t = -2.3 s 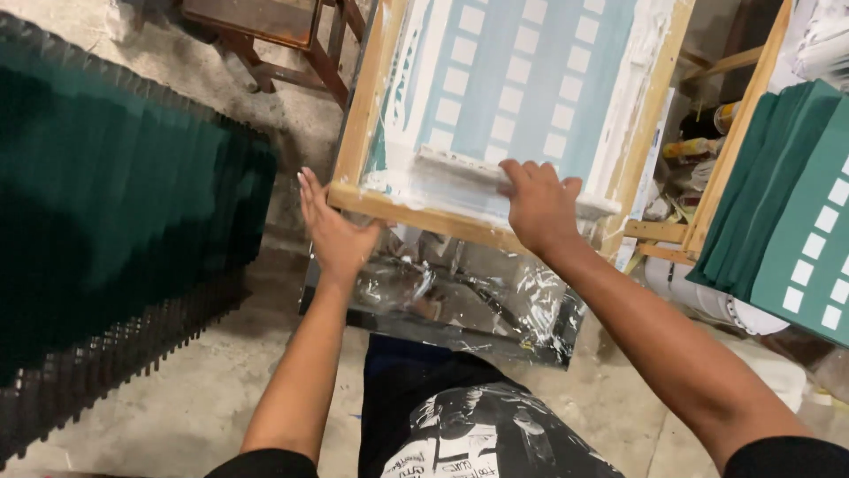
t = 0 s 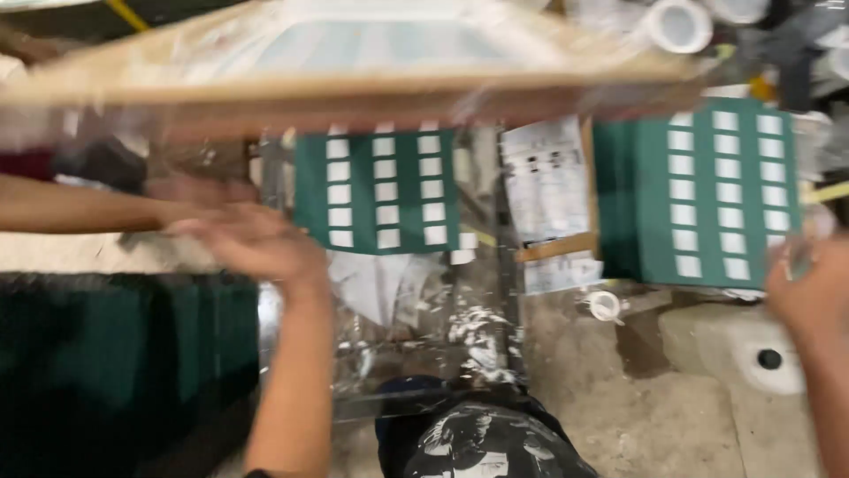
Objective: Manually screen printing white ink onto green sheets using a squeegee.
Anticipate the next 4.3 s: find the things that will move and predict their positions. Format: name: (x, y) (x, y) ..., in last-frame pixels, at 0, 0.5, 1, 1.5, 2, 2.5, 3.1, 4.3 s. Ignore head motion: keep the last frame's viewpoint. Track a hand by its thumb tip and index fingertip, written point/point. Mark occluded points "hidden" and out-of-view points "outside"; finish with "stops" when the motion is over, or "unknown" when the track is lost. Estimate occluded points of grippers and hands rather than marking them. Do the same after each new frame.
wooden screen printing frame: (378, 60) (407, 185) (407, 185) (407, 185) (407, 185) (407, 185) (331, 102) (401, 158)
ink-covered squeegee: hidden outside hidden hidden hidden hidden hidden (371, 62)
green sheet with white squares: (723, 193) (627, 203) (433, 249) (362, 287) (359, 279) (349, 191) (364, 207) hidden
left hand: (236, 230)/(217, 201) (567, 239)/(545, 224) (346, 292)/(336, 284) (416, 261)/(383, 239) (455, 267)/(443, 222) (428, 248)/(425, 169) (206, 208)/(40, 180) (349, 313)/(296, 298)
right hand: (766, 302)/(773, 313) outside (598, 403)/(599, 399) (618, 417)/(622, 401) (634, 429)/(642, 420) (626, 415)/(634, 410) (696, 152)/(696, 156) (423, 94)/(417, 84)

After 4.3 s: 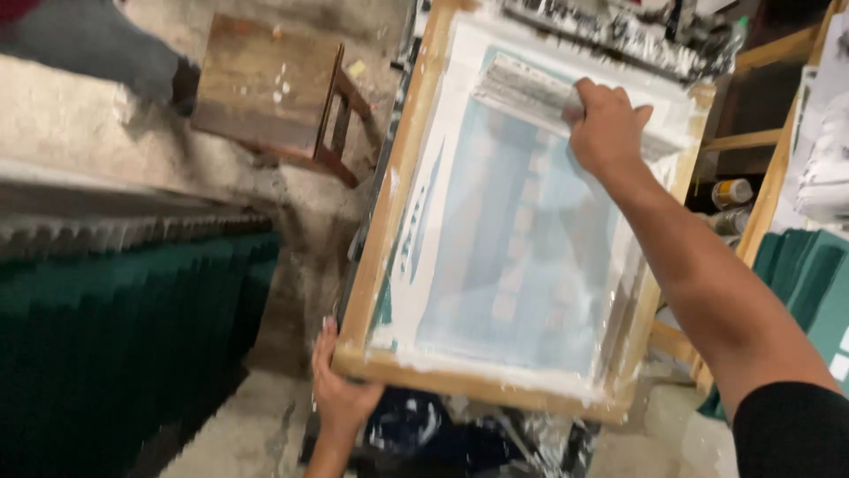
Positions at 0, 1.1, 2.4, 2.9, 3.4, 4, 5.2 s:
wooden screen printing frame: (524, 212) (519, 245) (585, 287) outside stops
ink-covered squeegee: (577, 109) (507, 349) (694, 30) (694, 30) (694, 30) hidden hidden
green sheet with white squares: (829, 339) (829, 339) (829, 339) (829, 339) (680, 304) (448, 274) (396, 170)
left hand: (387, 361)/(334, 329) (374, 342)/(314, 320) (392, 436)/(264, 401) (600, 267)/(582, 260) (581, 282)/(563, 272) (343, 255)/(313, 249) (480, 260)/(504, 167)
right hand: (575, 115)/(575, 98) (505, 282)/(523, 264) (794, 122)/outside outside (518, 469)/(526, 471) (570, 477)/(583, 476) outside

